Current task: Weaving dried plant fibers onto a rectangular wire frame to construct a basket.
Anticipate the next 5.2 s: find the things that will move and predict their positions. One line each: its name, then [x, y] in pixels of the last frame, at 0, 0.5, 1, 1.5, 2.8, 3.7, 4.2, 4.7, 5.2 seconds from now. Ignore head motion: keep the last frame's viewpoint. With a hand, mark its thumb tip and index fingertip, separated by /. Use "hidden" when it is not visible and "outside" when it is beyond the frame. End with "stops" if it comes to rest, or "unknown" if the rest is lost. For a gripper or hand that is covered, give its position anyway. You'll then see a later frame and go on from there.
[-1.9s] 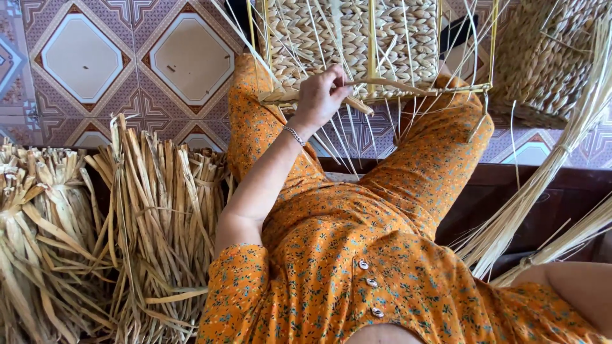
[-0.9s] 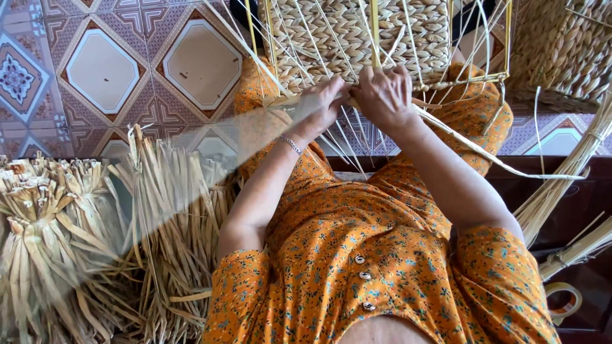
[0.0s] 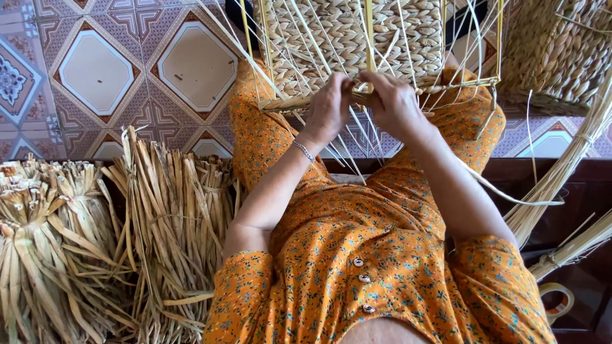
rectangular wire-frame basket with woven base: [356, 46] [358, 45] [362, 43] [360, 48] [325, 58] [348, 54] [348, 54] [355, 40] [362, 30]
long dried fiber strand: [478, 179] [487, 192] [494, 196] [495, 204] [437, 155] stops
long thick dried fiber strand: hidden hidden hidden hidden [192, 177] [397, 136] [482, 152] [480, 136] [477, 121]
left hand: [349, 93]/[348, 83] [358, 84]/[356, 79] [365, 89]/[363, 82] [366, 77]/[362, 79] [197, 192]/[194, 194] [373, 159]/[365, 167] [361, 193]/[347, 195] [347, 71]/[343, 57] [352, 85]/[350, 86]
right hand: [369, 91]/[365, 77] [361, 93]/[361, 86] [376, 87]/[379, 83] [372, 92]/[382, 98] [384, 103]/[380, 97] [431, 110]/[419, 112] unknown

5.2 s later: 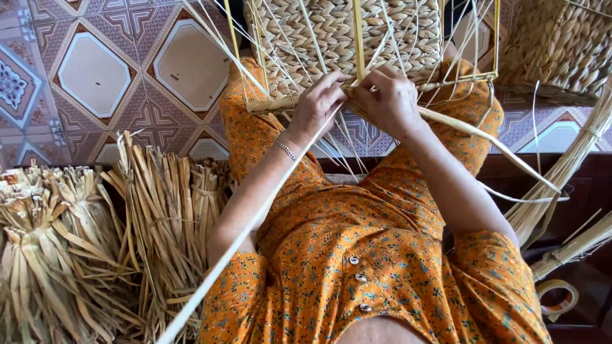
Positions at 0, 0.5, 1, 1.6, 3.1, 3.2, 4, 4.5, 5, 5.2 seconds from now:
long dried fiber strand: [507, 197] [507, 197] [437, 108] [366, 20] [395, 114] [433, 135] [452, 115] [433, 127] stops
long thick dried fiber strand: [469, 128] [475, 124] [477, 120] [481, 111] [387, 135] [402, 146] [482, 189] [509, 78] [525, 89] [510, 101]
left hand: [343, 94]/[341, 95] [351, 77]/[347, 63] [353, 92]/[360, 87] [349, 75]/[338, 68] [344, 93]/[352, 90] [345, 92]/[352, 90] [370, 76]/[364, 77] [367, 105]/[371, 91] [386, 101]/[370, 95] [376, 92]/[370, 89]
right hand: [357, 89]/[367, 89] [367, 93]/[371, 87] [390, 103]/[388, 96] [366, 67]/[363, 68] [417, 115]/[408, 119] [440, 128]/[429, 111] [393, 125]/[402, 113] [385, 73]/[395, 76] [409, 89]/[427, 96] [398, 95]/[409, 91]

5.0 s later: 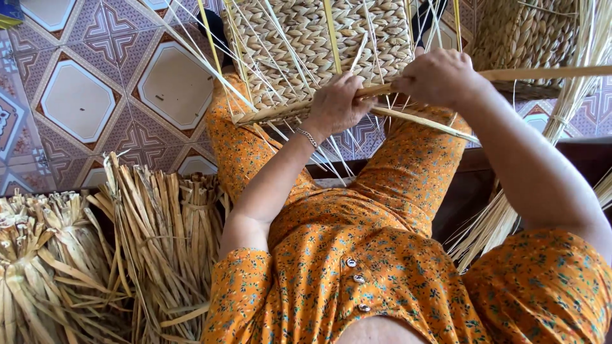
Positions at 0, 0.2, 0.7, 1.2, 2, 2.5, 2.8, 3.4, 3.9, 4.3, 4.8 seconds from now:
long dried fiber strand: [421, 121] [421, 121] [428, 151] [373, 101] [463, 87] [485, 80] [418, 71] [470, 75] [466, 82] [463, 87] [457, 100]
long thick dried fiber strand: [502, 75] [489, 87] [500, 158] [482, 162] [430, 122] [430, 122] [430, 122] [430, 122] [430, 122] [430, 122] [489, 150]
left hand: [373, 100]/[358, 95] [362, 92]/[357, 89] [351, 77]/[350, 71] [351, 68]/[357, 59] [360, 92]/[366, 82] [371, 93]/[375, 68] [365, 93]/[375, 69] [362, 81]/[368, 76] [360, 95]/[357, 85] [363, 78]/[361, 74] [358, 72]/[362, 67]
right hand: [394, 86]/[412, 92] [384, 93]/[395, 88] [377, 102]/[383, 101] [378, 109]/[381, 106] [376, 76]/[380, 78] [373, 92]/[402, 82] [411, 81]/[465, 54] [611, 48]/[607, 37] [368, 87]/[376, 79] [370, 88]/[386, 92] [386, 111]/[392, 96]

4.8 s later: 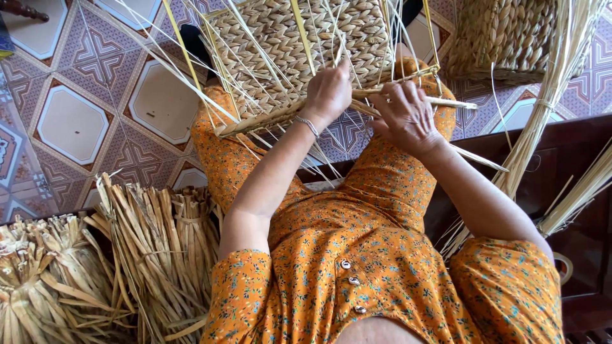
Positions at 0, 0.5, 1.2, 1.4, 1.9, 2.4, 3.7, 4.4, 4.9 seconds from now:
long dried fiber strand: [440, 101] [417, 107] [417, 107] [417, 107] [459, 151] [384, 99] [397, 79] [488, 39] [460, 60]
long thick dried fiber strand: [469, 155] [494, 61] [476, 45] [476, 56] [481, 110] [490, 112] [460, 126] stops
left hand: [343, 74]/[347, 69] [346, 96]/[361, 69] [375, 90]/[365, 85] [373, 85]/[364, 76] [365, 73]/[357, 72] [365, 70]/[370, 68] [371, 75]/[365, 66] [387, 92]/[377, 55] [371, 80]/[375, 57]
right hand: [371, 114]/[376, 99] [385, 89]/[392, 40] [414, 72]/[447, 63] [426, 78]/[444, 64] [381, 88]/[394, 89] [390, 110]/[391, 92] [403, 82]/[409, 20] [399, 53]/[417, 52] [501, 46]/[526, 31]

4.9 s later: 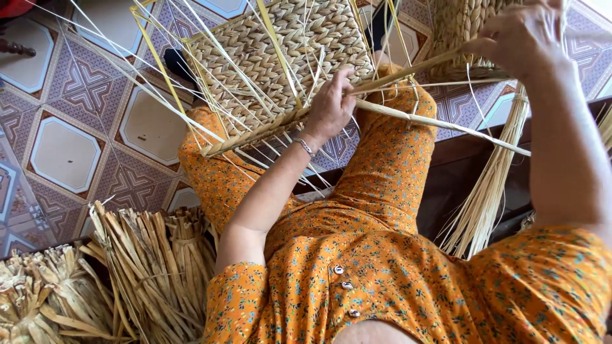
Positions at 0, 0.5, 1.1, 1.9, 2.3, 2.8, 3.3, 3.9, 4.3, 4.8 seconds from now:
long dried fiber strand: [430, 63] [426, 84] [448, 102] [431, 104] [421, 104] [421, 104] [464, 108] [470, 139] [386, 103] [388, 104]
long thick dried fiber strand: [440, 123] [440, 123] [471, 138] [494, 72] [498, 43] [452, 39] [482, 57] [378, 98] [472, 114] [472, 107]
left hand: [351, 89]/[350, 68] [353, 98]/[350, 96] [355, 93]/[352, 89] [353, 105]/[369, 84] [381, 110]/[368, 97] [365, 84]/[360, 86] [364, 95]/[363, 92] [361, 82]/[352, 59] [363, 82]/[362, 78] [357, 66]/[354, 72]
right hand: [470, 45]/[491, 29] [449, 100]/[459, 80] [369, 98]/[392, 95] [404, 88]/[413, 84] [415, 64]/[427, 62] [515, 70]/[516, 62] [376, 86]/[396, 78] [383, 111]/[392, 98] [385, 113]/[380, 79] [387, 110]/[382, 77]

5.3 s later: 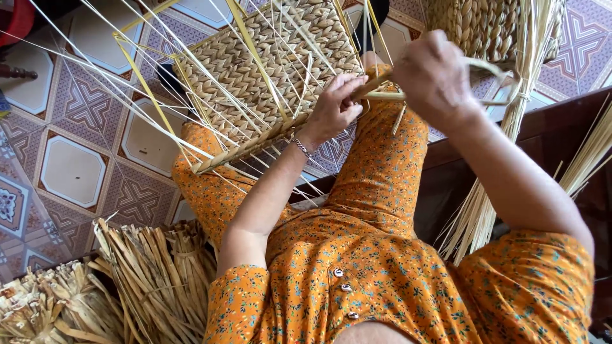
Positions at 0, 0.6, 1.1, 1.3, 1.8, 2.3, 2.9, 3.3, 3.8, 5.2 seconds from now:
long dried fiber strand: [469, 63] [513, 51] [401, 101] [428, 92] [457, 66] [461, 72] [505, 91] [505, 91] [505, 91] [402, 61]
long thick dried fiber strand: [387, 96] [387, 96] [387, 96] [387, 96] [387, 96] [387, 96] [388, 79] [437, 50] [416, 40] [489, 78]
left hand: [358, 102]/[364, 82] [363, 86]/[365, 77] [357, 76]/[356, 74] [354, 74]/[352, 63] [358, 72]/[350, 49] [359, 74]/[355, 68] [365, 92]/[377, 76] [395, 89]/[377, 89] [373, 81]/[371, 84] [380, 81]/[381, 62]
right hand: [395, 74]/[402, 77] [404, 77]/[417, 69] [383, 91]/[396, 91] [421, 94]/[419, 85] outside/[611, 47] unknown

